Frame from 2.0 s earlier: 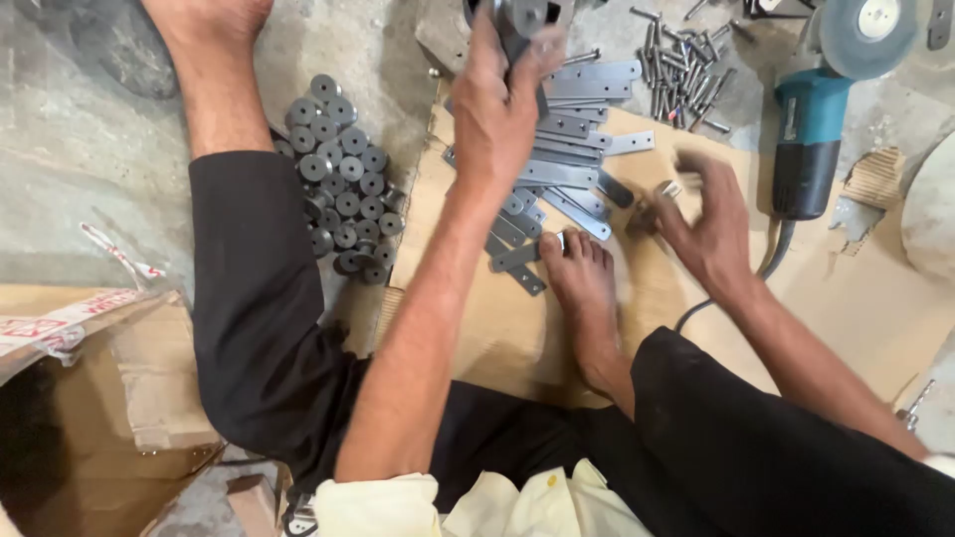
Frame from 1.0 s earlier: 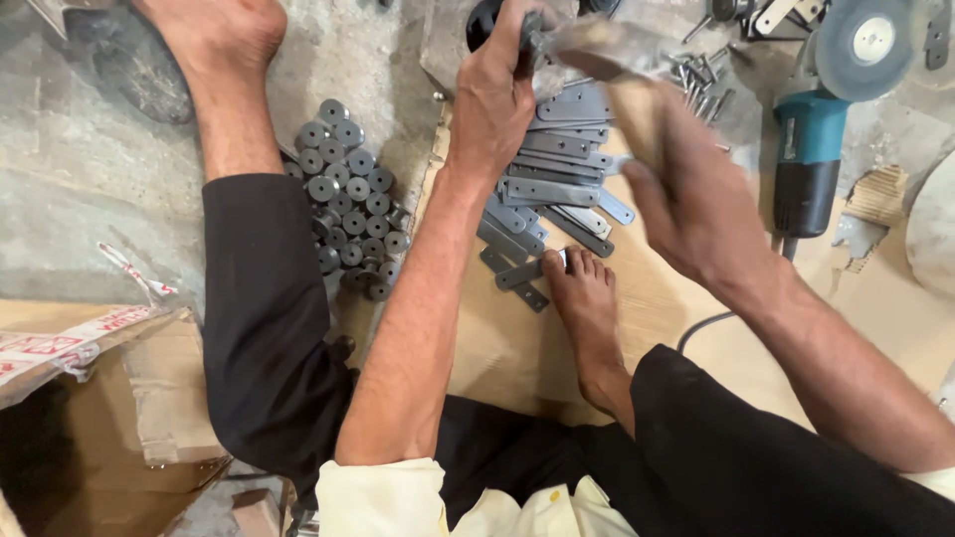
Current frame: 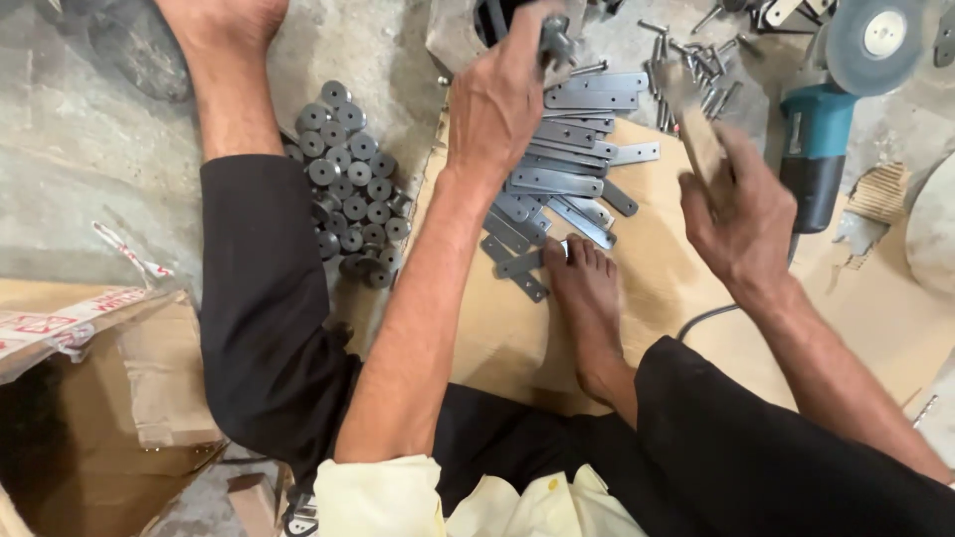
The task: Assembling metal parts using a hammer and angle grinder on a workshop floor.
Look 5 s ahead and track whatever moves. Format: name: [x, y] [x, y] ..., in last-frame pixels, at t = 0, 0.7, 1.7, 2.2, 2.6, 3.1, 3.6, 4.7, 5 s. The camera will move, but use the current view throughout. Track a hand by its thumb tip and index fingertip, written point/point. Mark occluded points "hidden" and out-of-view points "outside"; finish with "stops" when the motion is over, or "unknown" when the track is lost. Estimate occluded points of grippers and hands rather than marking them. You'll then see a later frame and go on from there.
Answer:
wooden-handled hammer: [707, 157] [704, 307] stops
teal angle grinder: [821, 116] [821, 116] [821, 116] [821, 116] [821, 116] [821, 116] [821, 116] [815, 99] [799, 111]
metal strip with roller: [549, 48] [556, 134] [515, 108] [515, 96] [512, 98] [515, 105] [510, 119] [484, 113] [485, 119]
flat metal strip with holes: hidden hidden [577, 212] [607, 136] [562, 102] [565, 105] [519, 108] [490, 103] [492, 107]
left hand: [530, 47]/[547, 11] [557, 137]/[547, 130] [511, 122]/[523, 141] [512, 115]/[526, 134] [511, 113]/[522, 135] [516, 115]/[526, 139] [496, 110]/[499, 107] [484, 123]/[488, 152] [478, 134]/[483, 161]
right hand: [687, 174]/[718, 131] [634, 195]/[657, 151] [587, 209]/[579, 187] [617, 111]/[611, 113] [552, 78]/[552, 90] [548, 89]/[554, 99] [514, 83]/[523, 111] [876, 114]/[771, 137] [856, 107]/[766, 125]

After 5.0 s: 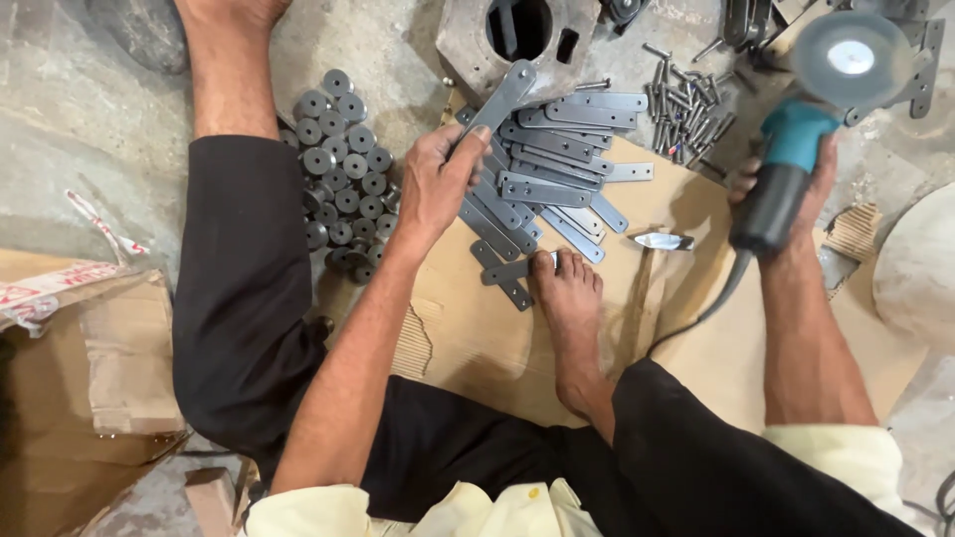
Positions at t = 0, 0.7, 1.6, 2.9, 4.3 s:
teal angle grinder: [797, 137] [692, 228] [666, 127] [655, 122] [647, 128]
left hand: [482, 130]/[483, 159] [471, 133]/[467, 164] [468, 130]/[457, 152] [472, 130]/[468, 147] [478, 125]/[468, 145]
right hand: [849, 138]/[762, 148] [731, 228]/[671, 209] [629, 178]/[703, 131] [627, 178]/[693, 117] [615, 181]/[678, 117]

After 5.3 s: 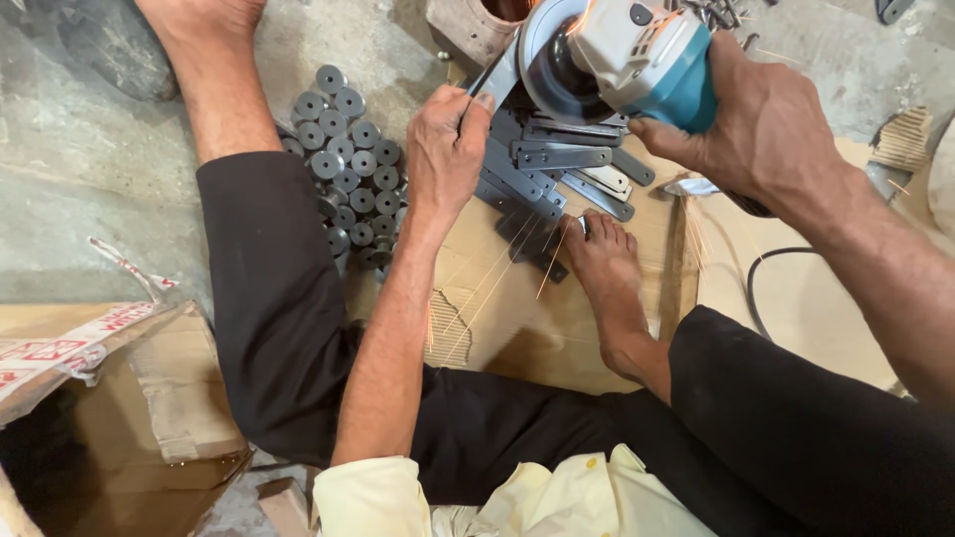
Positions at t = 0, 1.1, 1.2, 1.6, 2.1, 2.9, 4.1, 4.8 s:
wooden-handled hammer: [686, 257] [686, 257] [686, 257] [686, 257] [689, 232] [830, 109] [748, 103] [746, 51]
teal angle grinder: [667, 78] [862, 135] [851, 141] [838, 86] [830, 81] stops
flat metal strip with holes: [501, 76] [499, 61] stops
left hand: [484, 99]/[476, 128] [482, 92]/[484, 123] [484, 86]/[482, 125] [481, 82]/[485, 122] [484, 84]/[475, 130] [483, 86]/[474, 120] [478, 80]/[466, 119] [486, 82]/[473, 114]
right hand: [645, 134]/[707, 71] [837, 171]/[806, 180] [801, 193]/[816, 187] [786, 133]/[838, 109] [680, 250]/[705, 236] [726, 141]/[729, 87] [689, 130]/[705, 100] [691, 91]/[708, 92]

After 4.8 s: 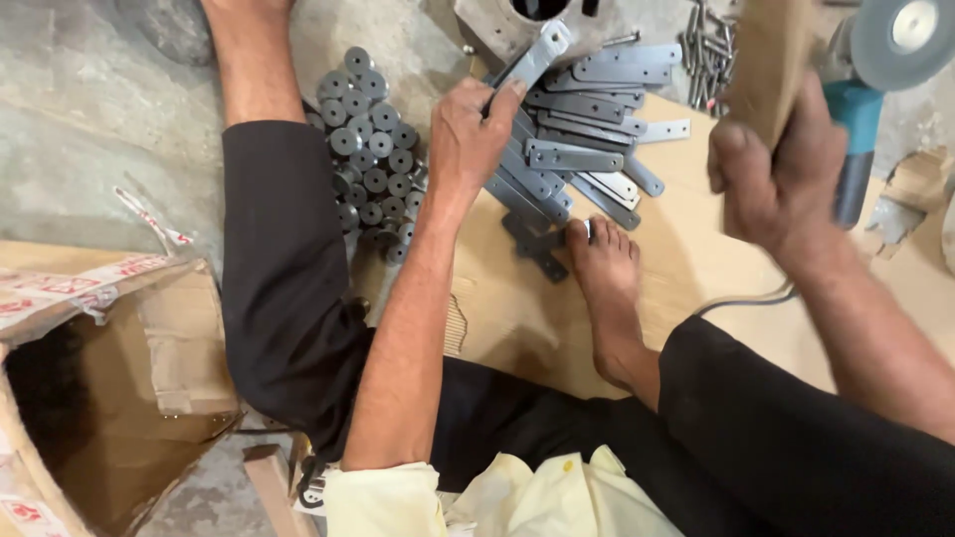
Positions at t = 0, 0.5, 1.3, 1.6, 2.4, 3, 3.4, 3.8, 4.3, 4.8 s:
wooden-handled hammer: [770, 75] [667, 111] [662, 106] [644, 113] [679, 107] [760, 276] stops
metal strip with roller: [518, 72] [513, 70] [512, 70] [512, 69] [509, 70] [571, 178] [632, 163] hidden hidden hidden
flat metal strip with holes: [528, 66] [522, 63] [522, 64] [523, 64] [519, 64] [545, 166] [612, 139] hidden hidden hidden
left hand: [516, 86]/[500, 116] [510, 82]/[489, 112] [507, 85]/[486, 115] [509, 84]/[488, 118] [504, 88]/[498, 125] [525, 186]/[570, 197] [573, 283]/[568, 275] [447, 229]/[445, 225] [500, 228]/[493, 207] [533, 223]/[542, 239]
right hand: [715, 112]/[731, 115] [676, 143]/[689, 162] [647, 151]/[668, 140] [667, 150]/[672, 147] [658, 151]/[673, 150] [680, 209]/[684, 176] [621, 129]/[607, 140] [647, 23]/[641, 19] [590, 190]/[583, 163] [646, 177]/[640, 167]

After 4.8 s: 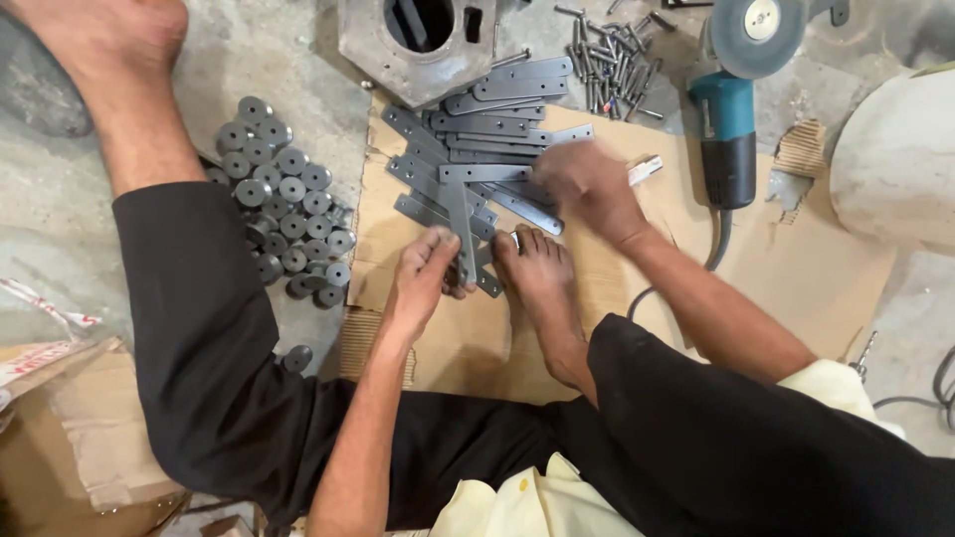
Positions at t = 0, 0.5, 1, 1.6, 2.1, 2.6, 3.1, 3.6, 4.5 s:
flat metal strip with holes: [461, 231] [444, 101] [440, 97] [435, 101] [434, 94] [431, 88] [407, 93] [431, 75] [440, 66]
metal rivet pin: hidden [666, 108] [567, 98] [472, 40] [443, 33] [432, 36] hidden hidden hidden
left hand: [453, 237]/[465, 250] [445, 129]/[449, 133] [443, 110]/[458, 113] [437, 109]/[455, 117] [438, 106]/[459, 114] [434, 101]/[456, 111] [382, 109]/[377, 109] [426, 67]/[421, 48] [424, 63]/[423, 46]
right hand: [552, 178]/[544, 171] [670, 111]/[677, 103] [587, 103]/[589, 80] [476, 40]/[481, 30] [456, 14]/[463, 19] [433, 43]/[440, 35] [445, 55]/[451, 50] unknown

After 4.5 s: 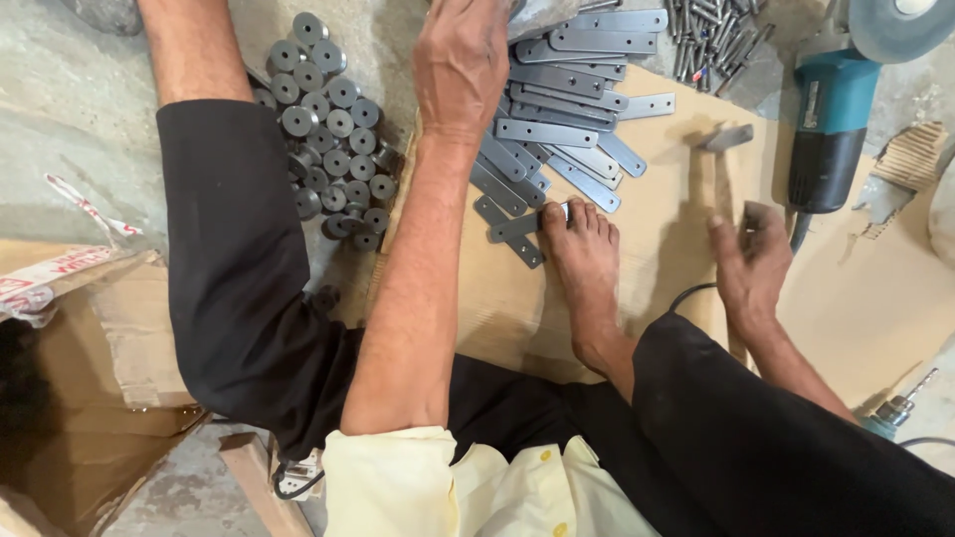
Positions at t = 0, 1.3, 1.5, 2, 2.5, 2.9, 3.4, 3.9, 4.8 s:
wooden-handled hammer: [730, 231] [647, 86] [645, 118] [637, 90] [657, 67] [622, 66] [626, 66] [666, 104] [593, 60]
flat metal strip with holes: [515, 12] [510, 10] [516, 11] hidden hidden hidden hidden [494, 8] [486, 3]
left hand: [497, 6]/outside [492, 12]/outside [499, 13]/outside [494, 13]/[499, 3] [492, 12]/outside [490, 7]/outside [489, 13]/outside [484, 19]/[478, 67] [483, 12]/[487, 71]
right hand: [710, 222]/[739, 212] [625, 78]/[653, 55] [623, 124]/[648, 112] [614, 101]/[639, 72] [618, 63]/[660, 41] [608, 91]/[638, 72] [612, 81]/[649, 73] [651, 118]/[670, 85] [606, 71]/[635, 37]

